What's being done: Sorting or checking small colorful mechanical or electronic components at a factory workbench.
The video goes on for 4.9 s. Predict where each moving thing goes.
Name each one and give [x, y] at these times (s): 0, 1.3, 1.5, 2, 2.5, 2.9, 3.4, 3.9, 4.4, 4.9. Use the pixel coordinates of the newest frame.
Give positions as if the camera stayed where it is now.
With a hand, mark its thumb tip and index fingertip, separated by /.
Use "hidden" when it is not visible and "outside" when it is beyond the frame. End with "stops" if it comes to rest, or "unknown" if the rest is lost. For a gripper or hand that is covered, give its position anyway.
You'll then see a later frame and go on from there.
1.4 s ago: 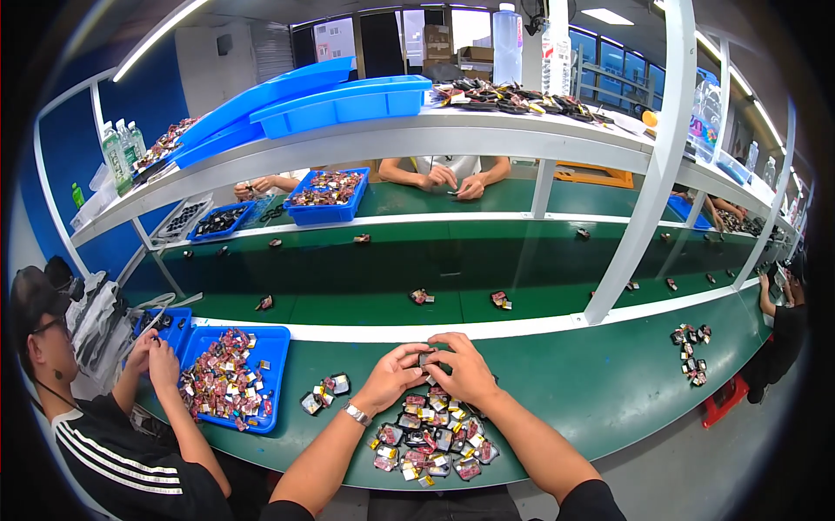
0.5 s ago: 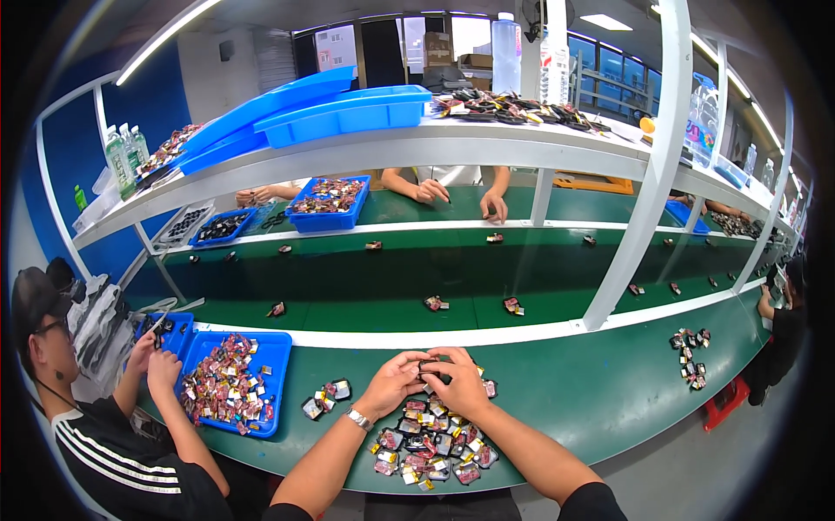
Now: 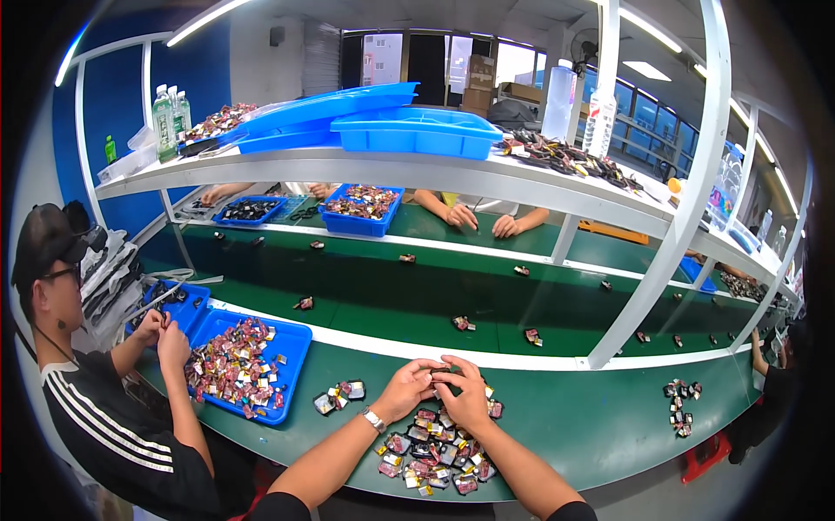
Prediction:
black casing with red circuit board: [434, 378] [468, 385] [457, 385] [469, 383] [491, 342] [492, 336] stops
black casing with red circuit board: [462, 323] [462, 323] [462, 323] [462, 323] [462, 323] [508, 331] [464, 383] [462, 374] [470, 375] [477, 380]
right hand: [438, 386]/[435, 376] [440, 377]/[444, 369] [441, 376]/[445, 369] [443, 379]/[446, 372] [466, 327]/[473, 322] [489, 346]/[500, 322] [449, 394]/[451, 383] [448, 389]/[447, 379] [449, 389]/[448, 384] [446, 392]/[446, 388]

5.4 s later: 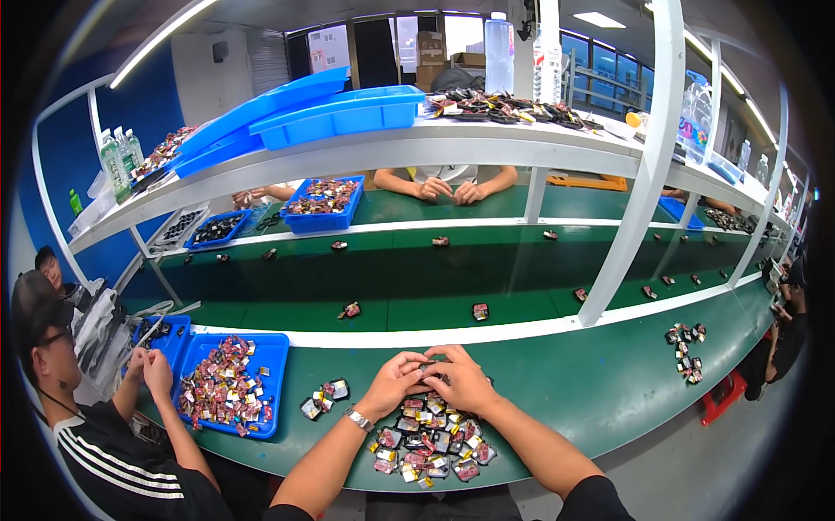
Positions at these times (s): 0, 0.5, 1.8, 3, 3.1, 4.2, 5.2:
black casing with red circuit board: [427, 369] [434, 368] [426, 366] [444, 310] [448, 306] [510, 299] [510, 299]
black casing with red circuit board: [350, 310] [350, 310] [350, 310] [350, 310] [350, 310] [414, 368] [425, 367]
left hand: [419, 371]/[426, 361] [417, 369]/[425, 360] [415, 366]/[419, 355] [395, 351]/[396, 343] [398, 351]/[399, 343] [414, 365]/[424, 353] [416, 369]/[425, 358]
right hand: [430, 381]/[428, 375] [429, 378]/[426, 371] [425, 374]/[425, 365] [451, 301]/[454, 297] [452, 300]/[456, 295] [437, 378]/[430, 363] [426, 376]/[426, 371]

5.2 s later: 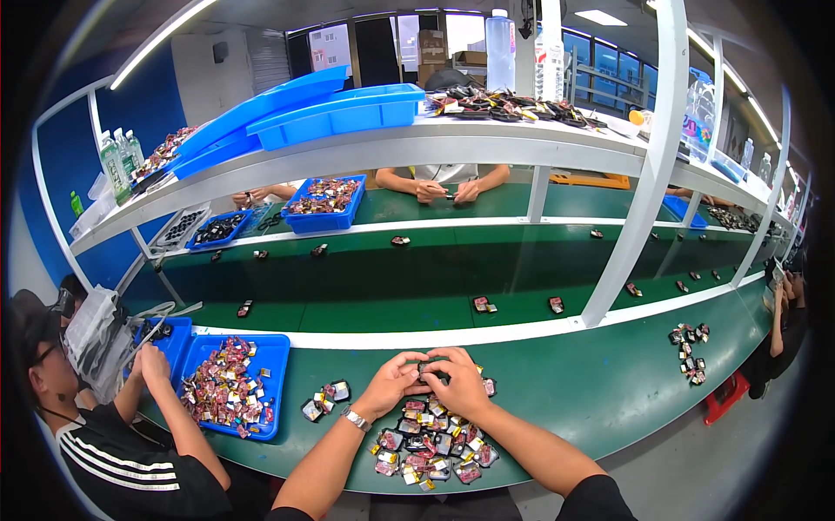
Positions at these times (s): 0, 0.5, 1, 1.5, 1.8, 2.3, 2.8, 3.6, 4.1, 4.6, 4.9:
black casing with red circuit board: [425, 370] [426, 369] [428, 366] [432, 365] [427, 367] [419, 367] [421, 361] [452, 304] stops
black casing with silver battery: hidden hidden hidden hidden hidden hidden hidden [465, 365] [465, 372] [422, 361] [427, 366]
right hand: [428, 377]/[428, 372] [427, 377]/[426, 371] [425, 379]/[421, 369] [426, 378]/[421, 367] [427, 372]/[425, 362] [425, 373]/[424, 365] [419, 376]/[419, 359] [467, 359]/[473, 351] [466, 372]/[465, 362] [437, 367]/[439, 354] [436, 378]/[430, 368]

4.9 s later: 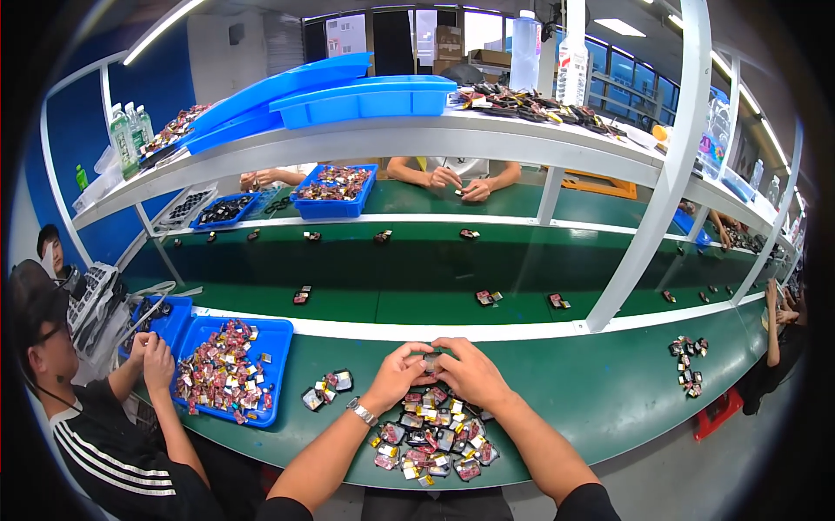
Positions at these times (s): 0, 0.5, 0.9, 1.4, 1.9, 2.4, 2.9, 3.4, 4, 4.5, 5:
left hand: [425, 363]/[431, 351] [426, 367]/[433, 353] [422, 362]/[431, 353] [423, 363]/[430, 354] [424, 363]/[430, 355] [424, 363]/[431, 355] [409, 357]/[409, 347] [409, 356]/[408, 346] [416, 365]/[422, 356] stops
right hand: [441, 373]/[436, 363] [438, 376]/[436, 371] [436, 374]/[435, 366] [433, 373]/[431, 365] [434, 372]/[432, 364] [434, 373]/[431, 362] [422, 368]/[416, 360] [421, 366]/[415, 361] [433, 372]/[429, 363] stops

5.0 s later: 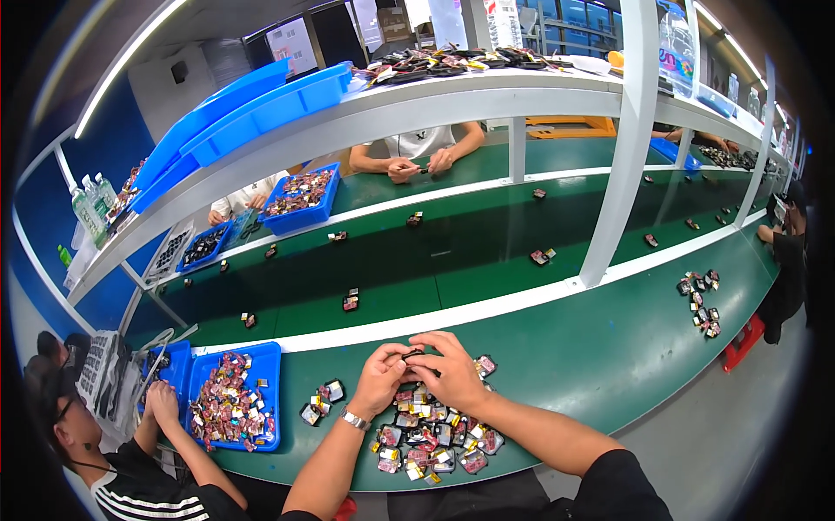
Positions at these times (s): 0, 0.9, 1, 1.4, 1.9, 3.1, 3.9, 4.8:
black casing with silver battery: [411, 357] [401, 358] [402, 357] [410, 355] [420, 351] hidden [498, 270] [498, 270]
black casing with red circuit board: [351, 301] [351, 301] [351, 301] [351, 301] [351, 301] [351, 301] [407, 306] [413, 357]
left hand: [402, 362]/[405, 350] [397, 362]/[400, 352] [398, 362]/[401, 351] [403, 357]/[407, 344] [406, 356]/[411, 343] [401, 341]/[406, 335] [386, 339]/[395, 337] [406, 359]/[414, 344]
right hand: [418, 367]/[411, 358] [415, 371]/[409, 360] [416, 370]/[410, 359] [420, 361]/[414, 352] [418, 360]/[416, 351] [447, 273]/[460, 263] [410, 325]/[406, 290] [424, 368]/[416, 357]

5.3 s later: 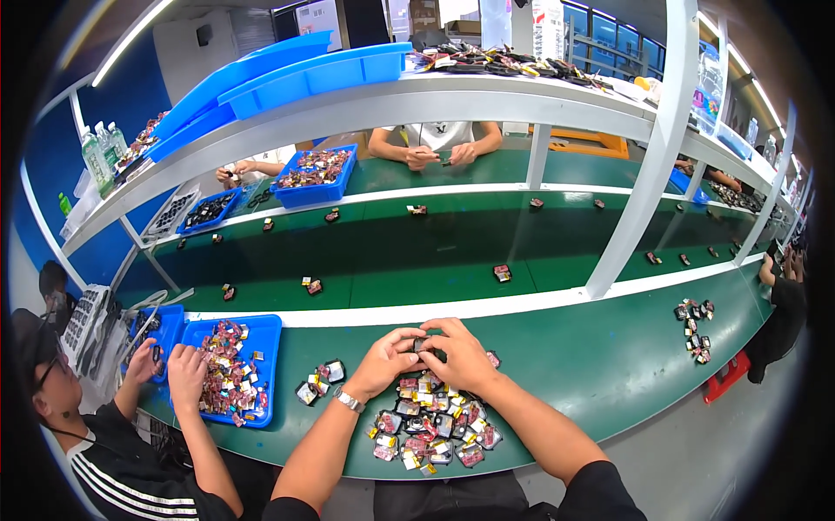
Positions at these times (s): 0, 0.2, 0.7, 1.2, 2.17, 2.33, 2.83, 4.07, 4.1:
left hand: [416, 355]/[424, 334] [416, 354]/[423, 337] [413, 347]/[421, 333] [405, 345]/[412, 335] [403, 345]/[408, 333] [403, 344]/[408, 330] [406, 345]/[412, 332] stops
right hand: [425, 356]/[426, 350] [425, 360]/[424, 354] [425, 353]/[422, 347] [416, 353]/[415, 345] [422, 355]/[417, 343] [424, 351]/[421, 341] [423, 351]/[421, 340] [424, 342]/[424, 336] [427, 339]/[427, 332]

